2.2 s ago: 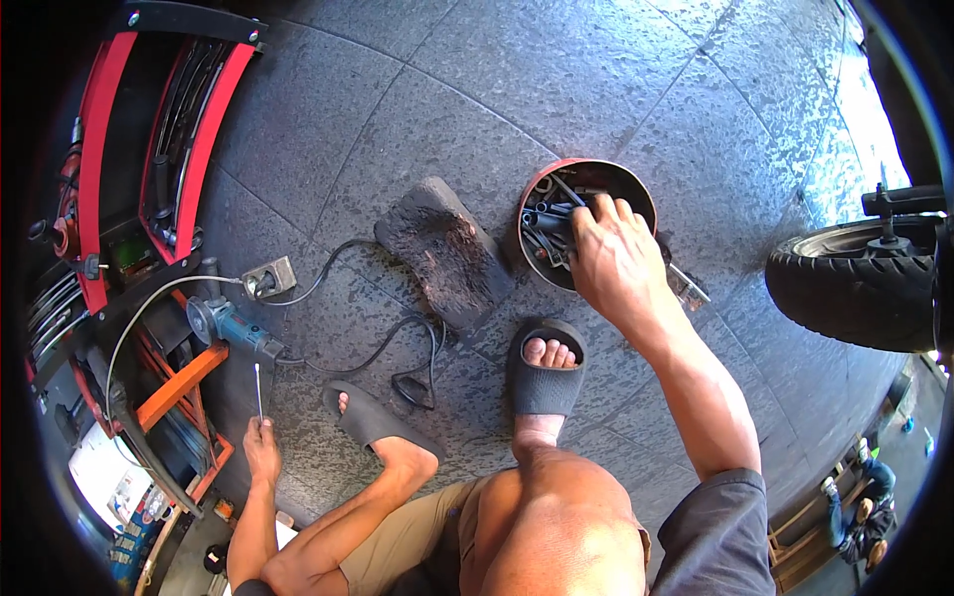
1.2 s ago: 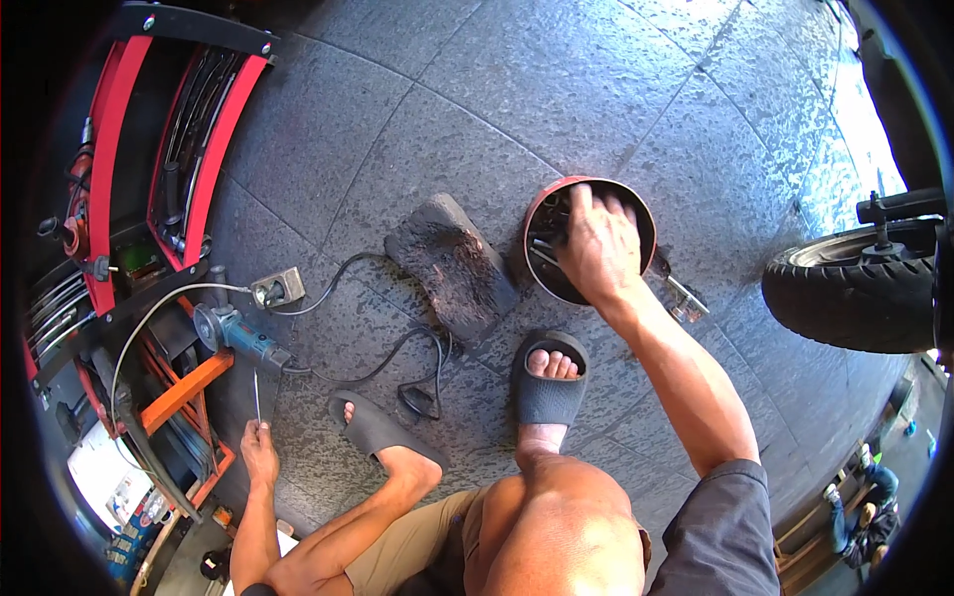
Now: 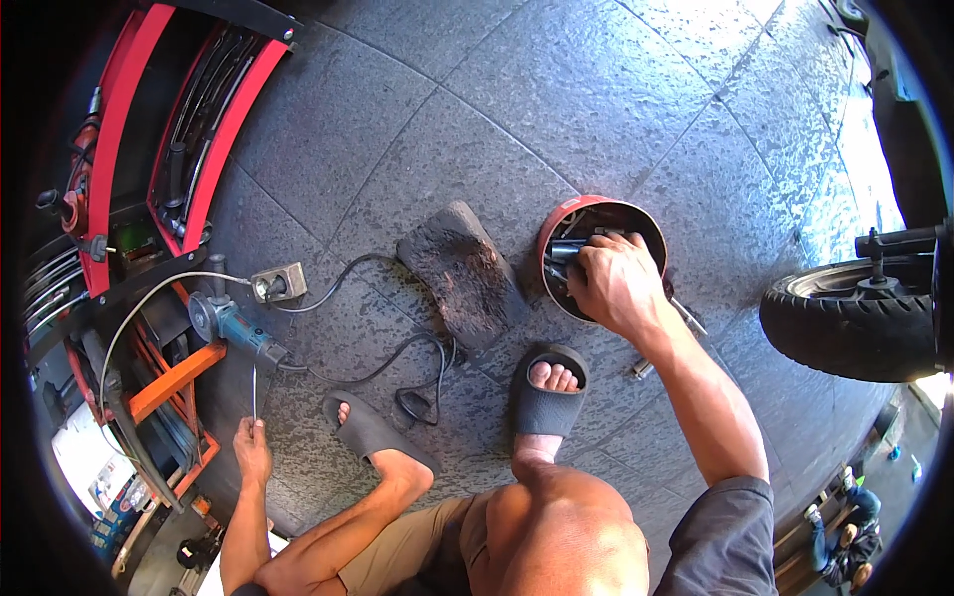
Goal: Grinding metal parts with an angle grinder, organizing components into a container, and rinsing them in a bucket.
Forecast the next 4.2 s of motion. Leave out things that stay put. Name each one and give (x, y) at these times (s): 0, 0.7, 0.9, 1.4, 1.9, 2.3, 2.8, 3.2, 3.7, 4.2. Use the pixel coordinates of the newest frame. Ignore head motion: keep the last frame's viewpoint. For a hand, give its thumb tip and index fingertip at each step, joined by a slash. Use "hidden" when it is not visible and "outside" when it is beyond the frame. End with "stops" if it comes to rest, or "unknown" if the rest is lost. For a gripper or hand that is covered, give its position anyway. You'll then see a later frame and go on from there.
thin flat metal strip: (255, 393) (262, 390) (261, 398) (271, 394) (268, 372) (258, 365) (312, 280) (562, 208) (516, 249) (516, 249)
round red tin of sockets and metal parts: (599, 256) (599, 256) (599, 256) (599, 256) (595, 271) (610, 245) (413, 34) stops
left hand: (257, 420)/(259, 426) (263, 419)/(265, 425) (262, 427)/(264, 432) (274, 422)/(274, 423) (276, 404)/(276, 399) (267, 395)/(270, 390) (359, 312)/(360, 298) (238, 186)/(233, 178) (189, 211)/(175, 198) (201, 165)/(199, 162)
right hand: (577, 280)/(590, 275) (581, 264)/(574, 251) (587, 278)/(585, 258) (593, 267)/(590, 259) (635, 254)/(639, 238) (623, 269)/(618, 299) (381, 270)/(398, 291) (583, 240)/(597, 250) (585, 274)/(603, 274) (585, 266)/(595, 272)

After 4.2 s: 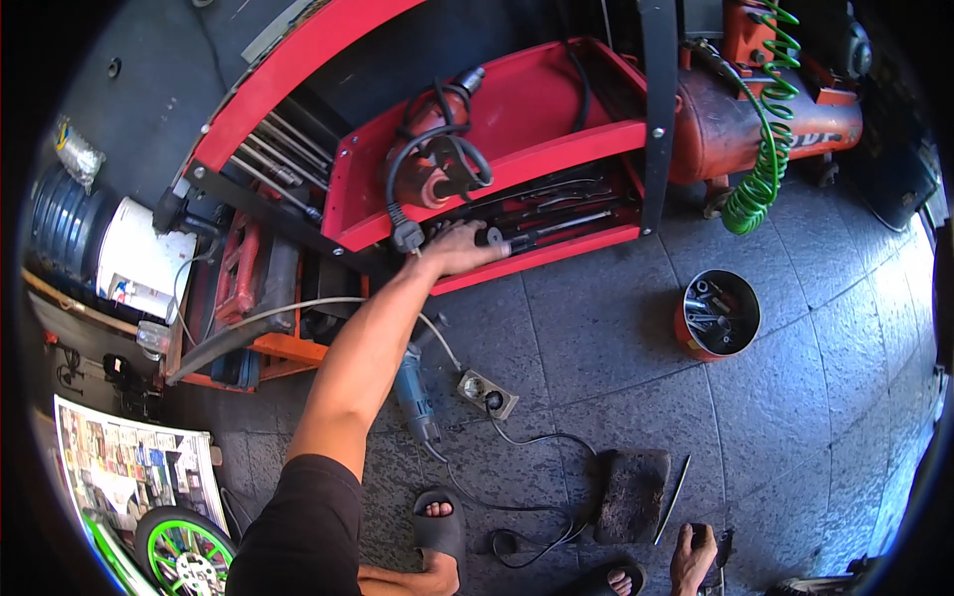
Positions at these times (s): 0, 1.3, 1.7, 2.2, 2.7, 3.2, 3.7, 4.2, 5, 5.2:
thin flat metal strip: (672, 501) (672, 501) (672, 501) (679, 487) (701, 471) (704, 470) hidden hidden (690, 545) (691, 549)
T-handle metal tool: hidden (715, 571) (735, 341) (733, 324) stops
hammer: hidden hidden hidden (490, 207) (636, 377) (657, 473) hidden hidden (677, 537) (678, 543)
pliers with red and black handles: hidden hidden hidden hidden hidden hidden hidden hidden outside (341, 239)
left hand: (501, 245)/(488, 230) (469, 218)/(472, 196) (472, 219)/(477, 195) (492, 226)/(491, 221) (628, 455)/(641, 452) (638, 542)/(670, 531) (314, 136)/(318, 104) (343, 76)/(343, 64) unknown
right hand: (691, 524)/(691, 529) (695, 574)/(693, 585) (729, 376)/(745, 382) (674, 512)/(680, 520) (692, 488)/(679, 499) (670, 486)/(661, 491) (681, 500)/(671, 507) (676, 510)/(678, 513) (638, 565)/(664, 566) (648, 563)/(669, 567)

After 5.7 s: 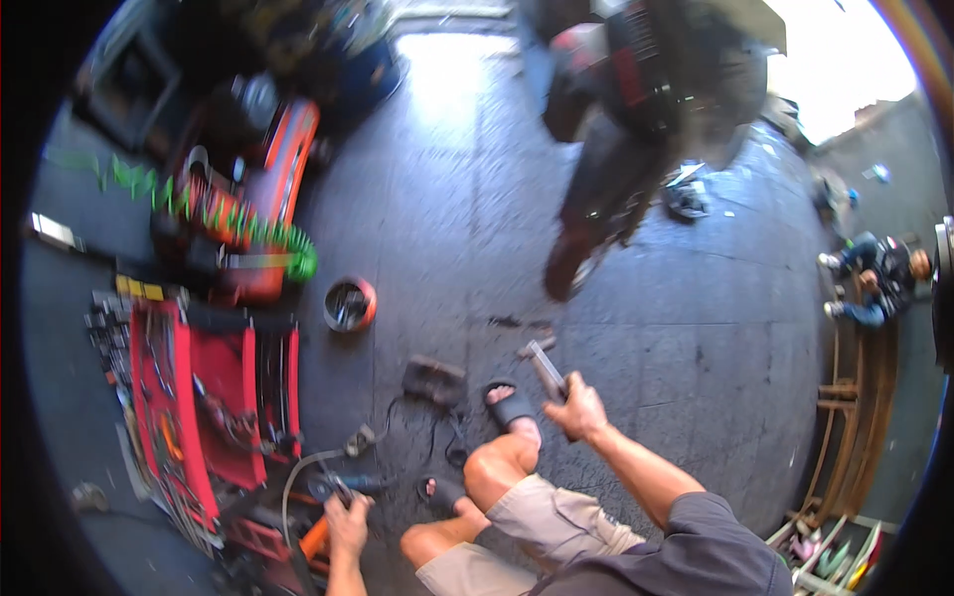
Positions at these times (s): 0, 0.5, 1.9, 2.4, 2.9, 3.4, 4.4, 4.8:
thin flat metal strip: (546, 367) (779, 378) (868, 228) (849, 202) (831, 199) stops
hammer: (549, 381) (745, 405) (829, 133) (835, 157) (832, 191) stops
pliers with red and black handles: (334, 495) (727, 396) (827, 126) (833, 153) (831, 190) stops
left hand: (367, 500)/(361, 501) (742, 398)/(738, 404) (830, 133)/(829, 134) (837, 160)/(836, 161) (837, 194)/(833, 196) stops
right hand: (546, 403)/(567, 390) (763, 422)/(747, 419) (867, 235)/(863, 238) (847, 206)/(845, 204) (836, 205)/(834, 206) (841, 201)/(838, 206) (844, 200)/(844, 206) (837, 201)/(836, 205)

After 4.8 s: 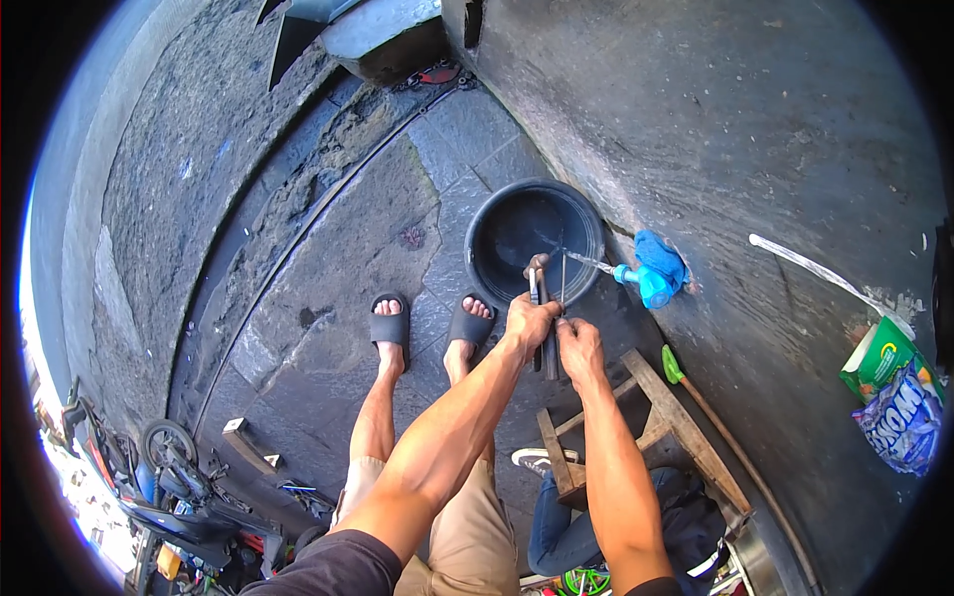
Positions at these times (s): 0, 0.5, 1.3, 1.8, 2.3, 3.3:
thin flat metal strip: (563, 283) (578, 287) (581, 286) (581, 281) (569, 301) (476, 286)
hammer: (543, 295) (499, 314) (527, 314) (545, 305) (557, 307) (449, 302)
pliers with red and black handles: (534, 291) (488, 311) (515, 309) (534, 300) (545, 301) (432, 294)
left hand: (561, 303)/(554, 304) (520, 326)/(509, 323) (546, 328)/(534, 327) (565, 317)/(553, 318) (572, 323)/(563, 320) (469, 311)/(468, 306)
right hand: (562, 320)/(560, 329) (578, 317)/(574, 326) (581, 314)/(576, 323) (586, 306)/(577, 319) (612, 329)/(631, 334) (648, 281)/(660, 298)

